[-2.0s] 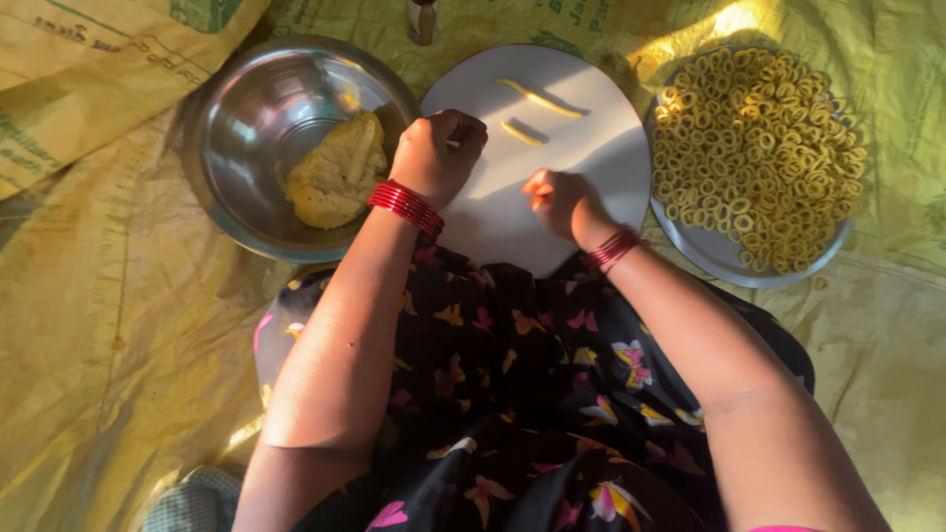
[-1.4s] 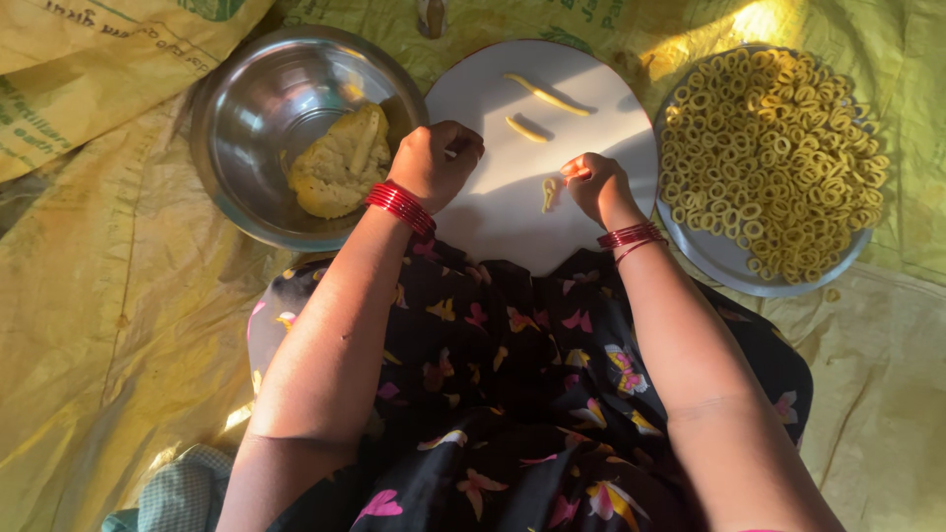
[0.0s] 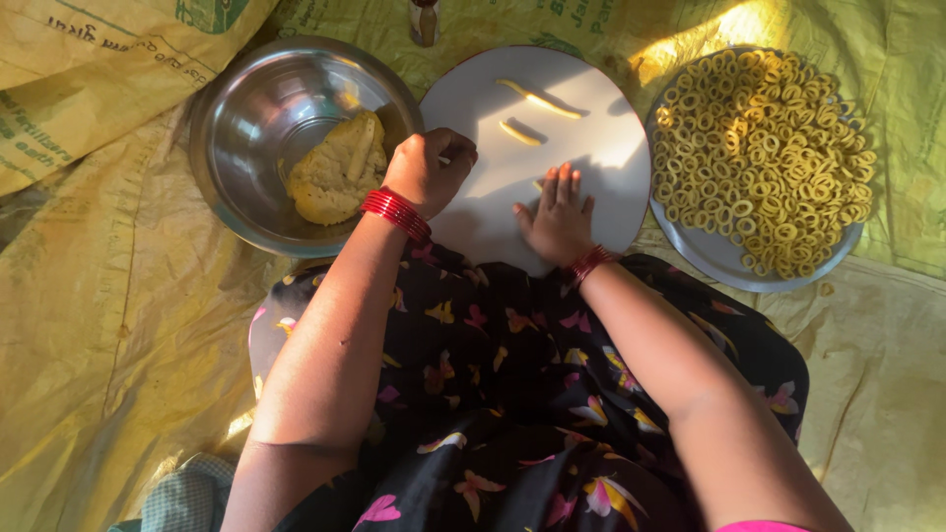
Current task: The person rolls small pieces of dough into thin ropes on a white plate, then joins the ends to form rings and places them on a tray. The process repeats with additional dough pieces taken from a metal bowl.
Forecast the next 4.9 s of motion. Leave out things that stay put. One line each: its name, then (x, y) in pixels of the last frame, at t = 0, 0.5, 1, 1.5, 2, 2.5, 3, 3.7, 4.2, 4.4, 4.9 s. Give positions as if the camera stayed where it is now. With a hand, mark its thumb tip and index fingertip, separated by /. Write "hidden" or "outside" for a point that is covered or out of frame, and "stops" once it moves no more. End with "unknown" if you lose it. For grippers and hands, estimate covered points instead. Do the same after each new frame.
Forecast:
small yellow dough piece: (538, 185) (531, 186) (524, 188) (517, 190) (542, 173) (530, 171) (518, 194) (515, 199) (565, 179) (564, 180) (512, 196)
right hand: (510, 211)/(550, 169) (503, 218)/(538, 176) (489, 228)/(519, 181) (492, 250)/(522, 189) (523, 199)/(559, 152) (506, 217)/(535, 169) (495, 254)/(522, 208) (486, 271)/(509, 218) (566, 211)/(607, 171) (569, 213)/(607, 171) (487, 262)/(508, 210)

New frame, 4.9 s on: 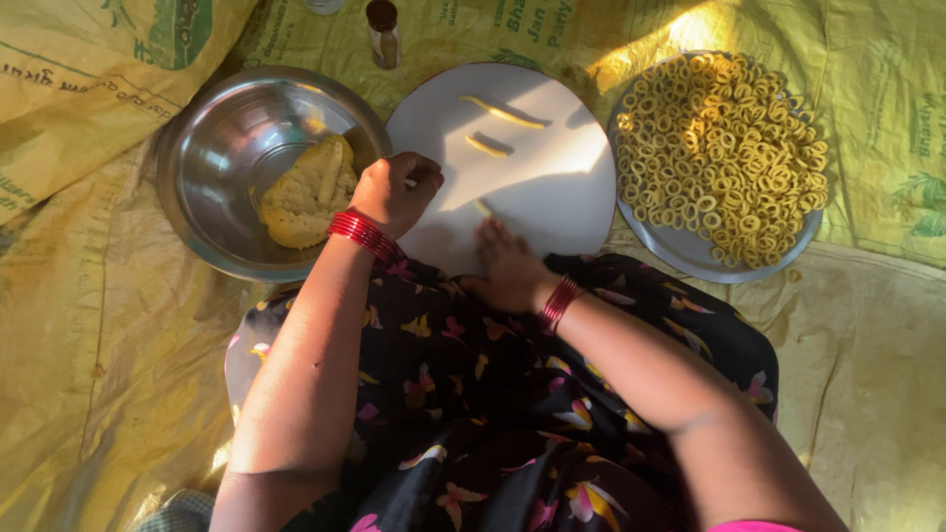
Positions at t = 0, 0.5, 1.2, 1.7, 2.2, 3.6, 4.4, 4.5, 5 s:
small yellow dough piece: (485, 211) (502, 201) (492, 189) hidden hidden (506, 176) (525, 184) (507, 187) (529, 185)
right hand: (464, 278)/(482, 225) (489, 239)/(511, 192) (483, 229)/(496, 184) (446, 272)/(456, 218) (468, 238)/(490, 184) (481, 241)/(504, 178) (508, 230)/(541, 180) (483, 251)/(512, 200) (517, 223)/(554, 182)

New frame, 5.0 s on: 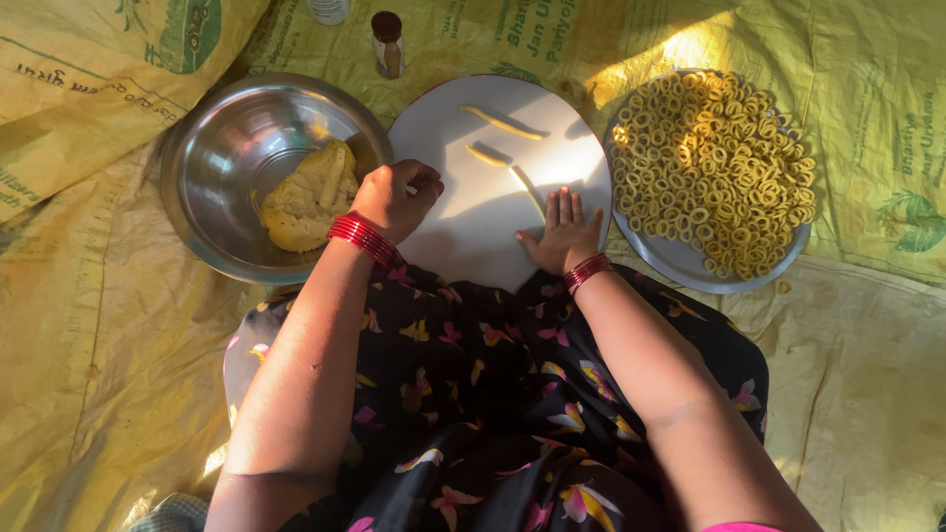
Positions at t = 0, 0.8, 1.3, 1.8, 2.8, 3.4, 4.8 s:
small yellow dough piece: (529, 192) (535, 194) (531, 182) (483, 206) (482, 224) (494, 210) hidden
right hand: (516, 230)/(553, 190) (553, 238)/(586, 194) (529, 206)/(556, 163) (464, 272)/(476, 219) (489, 220)/(515, 173) (488, 217)/(513, 172) (465, 250)/(482, 193)

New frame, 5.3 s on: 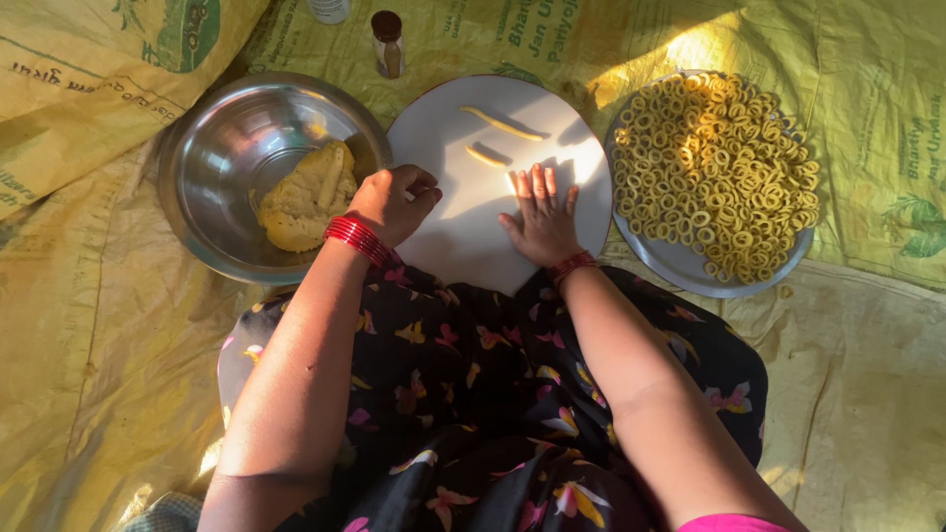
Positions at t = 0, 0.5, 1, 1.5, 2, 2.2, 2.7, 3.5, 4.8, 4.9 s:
small yellow dough piece: (514, 182) (497, 181) (460, 198) (471, 192) (469, 219) (465, 211) (460, 222) (454, 200) (455, 187) (455, 189)
left hand: (436, 194)/(428, 183) (434, 196)/(429, 184) (436, 196)/(429, 183) (435, 195)/(429, 184) (436, 188)/(431, 179) (441, 191)/(441, 185) (453, 216)/(458, 195) (445, 179)/(448, 169) (448, 180)/(452, 186) (448, 178)/(452, 184)
right hand: (498, 213)/(519, 169) (487, 221)/(503, 178) (443, 272)/(446, 224) (443, 264)/(449, 214) (499, 208)/(500, 209) (470, 225)/(479, 224) (467, 208)/(458, 212) (479, 216)/(461, 204) (498, 187)/(500, 161) (493, 193)/(492, 169)

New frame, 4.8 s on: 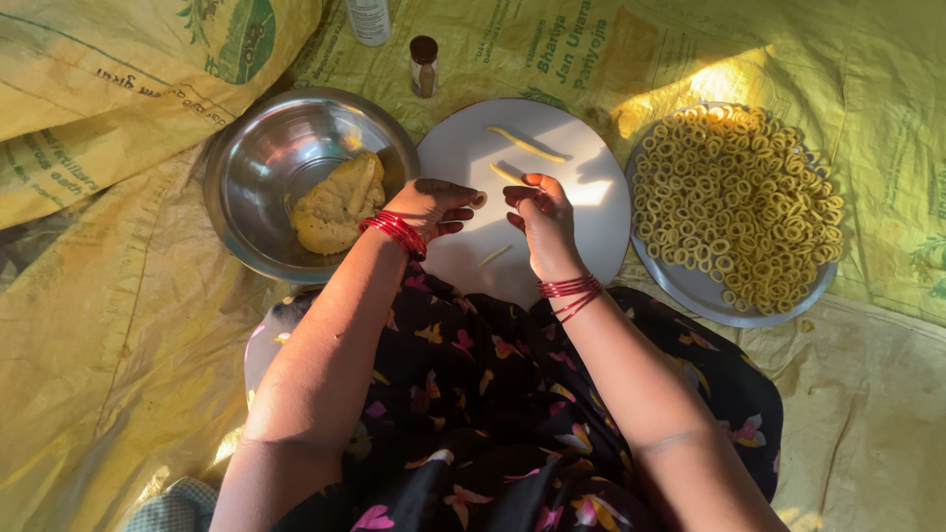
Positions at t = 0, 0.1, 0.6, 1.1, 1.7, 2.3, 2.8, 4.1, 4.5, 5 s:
small yellow dough piece: (479, 199) (479, 201) (483, 197) (485, 200) (491, 200) (490, 200) (494, 197) (520, 236) hidden hidden
left hand: (474, 191)/(477, 197) (474, 189)/(477, 195) (477, 191)/(480, 195) (478, 191)/(481, 195) (482, 194)/(485, 201) (477, 187)/(484, 195) (472, 180)/(481, 192) (500, 228)/(511, 228) (492, 228)/(500, 230) (490, 222)/(488, 221)
right hand: (520, 200)/(524, 176) (515, 205)/(515, 183) (501, 206)/(497, 189) (500, 201)/(493, 202) (506, 191)/(500, 188) (501, 204)/(495, 200) (505, 202)/(501, 200) (542, 239)/(531, 226) (669, 189)/(665, 176) (646, 200)/(649, 187)

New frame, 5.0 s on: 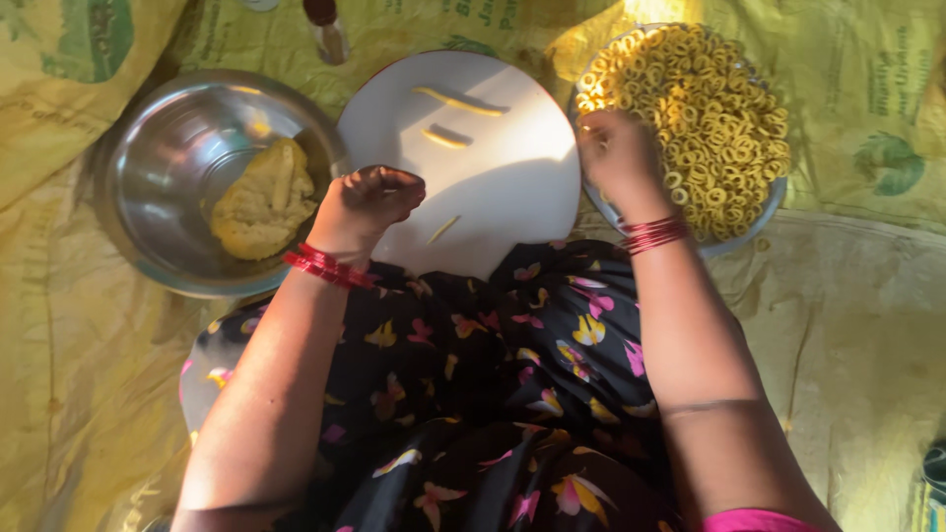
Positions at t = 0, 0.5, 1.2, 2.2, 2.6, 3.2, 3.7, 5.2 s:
short thin dough strip: (443, 229) (437, 210) (427, 178) (452, 195) (460, 200) (452, 195) hidden hidden
left hand: (418, 190)/(418, 189) (395, 174)/(399, 180) (404, 182)/(415, 177) (400, 187)/(402, 174) (401, 190)/(403, 176) (399, 188)/(402, 177) (396, 185)/(401, 175) (389, 187)/(396, 178)
right hand: (587, 138)/(589, 123) (423, 234)/(431, 233) (453, 175)/(448, 175) (428, 259)/(442, 201) (451, 226)/(473, 173) (440, 239)/(459, 186) (411, 273)/(420, 209) (420, 274)/(424, 215)

